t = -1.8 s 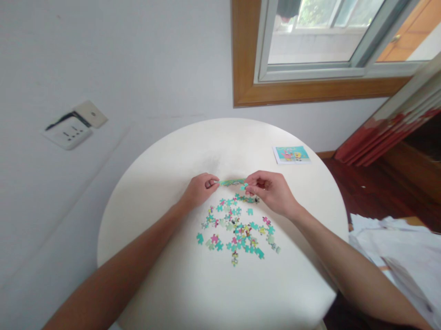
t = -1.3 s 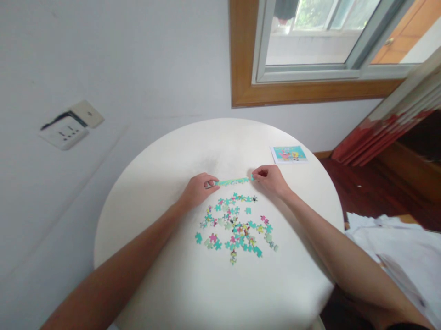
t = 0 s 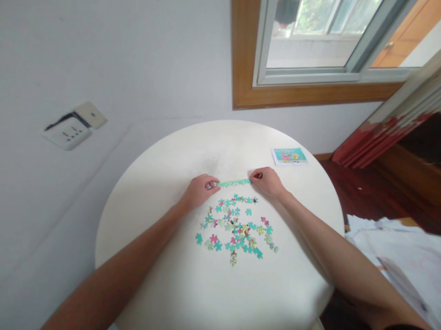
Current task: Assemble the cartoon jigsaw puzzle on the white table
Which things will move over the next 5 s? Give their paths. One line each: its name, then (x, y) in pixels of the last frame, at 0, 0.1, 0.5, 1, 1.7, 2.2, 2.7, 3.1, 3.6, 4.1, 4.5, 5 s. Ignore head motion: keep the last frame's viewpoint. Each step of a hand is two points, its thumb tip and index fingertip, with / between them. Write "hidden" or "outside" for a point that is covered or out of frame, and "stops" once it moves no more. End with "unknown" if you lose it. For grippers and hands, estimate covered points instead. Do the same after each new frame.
teal puzzle piece: (249, 212) (249, 212) (249, 212) (249, 212) (249, 212) (249, 212) (252, 187) (251, 180) (252, 181) (252, 181) (252, 180) (252, 177)
right hand: (252, 178)/(251, 180) (253, 177)/(251, 179) (254, 181)/(252, 180) (254, 179)/(252, 180) (253, 182)/(251, 181) (253, 214)/(251, 213) (253, 191)/(252, 192) (254, 177)/(253, 180) stops

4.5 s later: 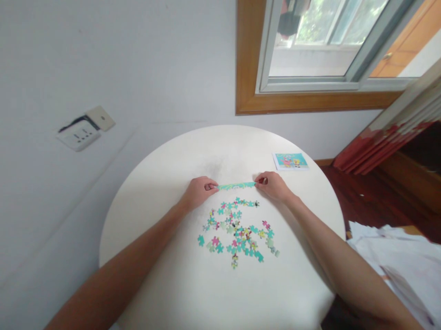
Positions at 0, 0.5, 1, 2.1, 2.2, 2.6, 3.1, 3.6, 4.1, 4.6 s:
left hand: (218, 189)/(218, 187) (219, 186)/(220, 185) (220, 185)/(222, 182) (228, 193)/(235, 185) (228, 193)/(235, 184) (215, 182)/(219, 180) (221, 189)/(227, 184) (217, 189)/(216, 190) (218, 186)/(218, 189) (218, 184)/(218, 185)
right hand: (257, 185)/(256, 184) (257, 183)/(255, 181) (258, 180)/(257, 181) (235, 200)/(234, 181) (235, 200)/(234, 180) (245, 190)/(243, 173) (246, 196)/(250, 177) (252, 193)/(257, 181) (247, 196)/(255, 181) (246, 193)/(253, 179)

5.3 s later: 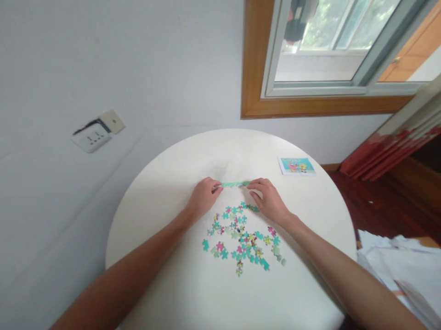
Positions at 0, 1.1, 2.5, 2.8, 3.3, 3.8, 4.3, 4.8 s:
left hand: (221, 187)/(222, 186) (235, 202)/(238, 201) (226, 190)/(231, 190) (226, 191)/(230, 191) (227, 194)/(231, 196) (228, 194)/(230, 194) (225, 196)/(228, 197) (227, 202)/(224, 202)
right hand: (253, 192)/(245, 190) (255, 189)/(250, 189) (255, 185)/(250, 186) (255, 183)/(251, 185) (248, 198)/(243, 202) (241, 212)/(237, 219) (241, 203)/(237, 207) (242, 199)/(240, 203)

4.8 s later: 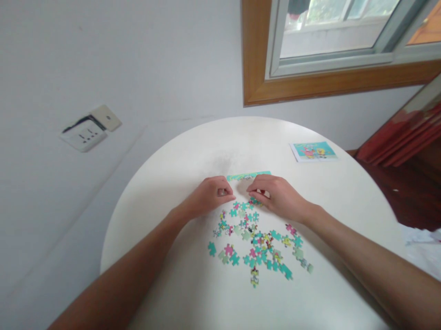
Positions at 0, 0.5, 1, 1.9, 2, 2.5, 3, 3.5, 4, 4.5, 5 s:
multicolored puzzle piece: (223, 214) (223, 214) (223, 214) (223, 212) (221, 212) (240, 193) (249, 184) (247, 180) (252, 181) (256, 180) (252, 184)
left hand: (234, 197)/(231, 197) (214, 230)/(212, 225) (208, 221)/(209, 219) (205, 225)/(214, 223) (205, 226)/(213, 223) (239, 194)/(243, 195) (235, 184)/(241, 180) (239, 190)/(245, 180) (243, 195)/(249, 182) stops
right hand: (252, 193)/(250, 198) (254, 190)/(252, 195) (257, 185)/(253, 191) (257, 183)/(254, 188) (256, 183)/(253, 189) (244, 195)/(244, 195) (256, 186)/(252, 187) (251, 183)/(248, 183) (258, 177)/(252, 180) (259, 177)/(254, 178) (258, 182)/(251, 186)

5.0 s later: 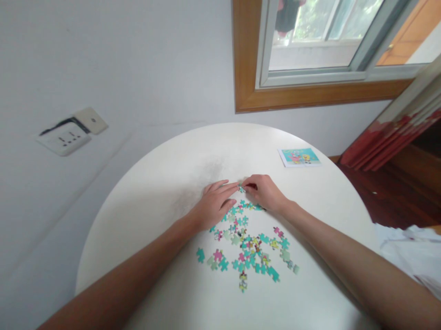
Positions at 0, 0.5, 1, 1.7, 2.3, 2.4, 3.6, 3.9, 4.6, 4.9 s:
right hand: (248, 187)/(242, 191) (246, 188)/(243, 190) (245, 191)/(240, 194) (254, 185)/(243, 186) (259, 178)/(250, 178) (261, 177)/(251, 177) (261, 178)/(251, 178) (253, 193)/(246, 197) (257, 219)/(255, 226) (258, 219)/(256, 227)

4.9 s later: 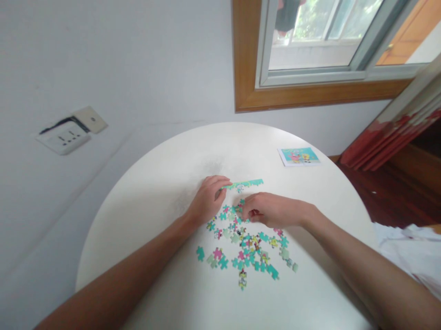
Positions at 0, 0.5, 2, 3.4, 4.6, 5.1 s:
teal patterned puzzle piece: (244, 217) (246, 183) (245, 188) stops
left hand: (225, 189)/(233, 185) (232, 197)/(241, 189) (234, 199)/(241, 189) (233, 196)/(241, 186) (217, 187)/(218, 186) (218, 186)/(219, 185)
right hand: (258, 217)/(255, 226) (250, 186)/(247, 185) (248, 183)/(246, 185) (255, 184)/(243, 186) (265, 181)/(261, 181) (263, 181)/(261, 182)

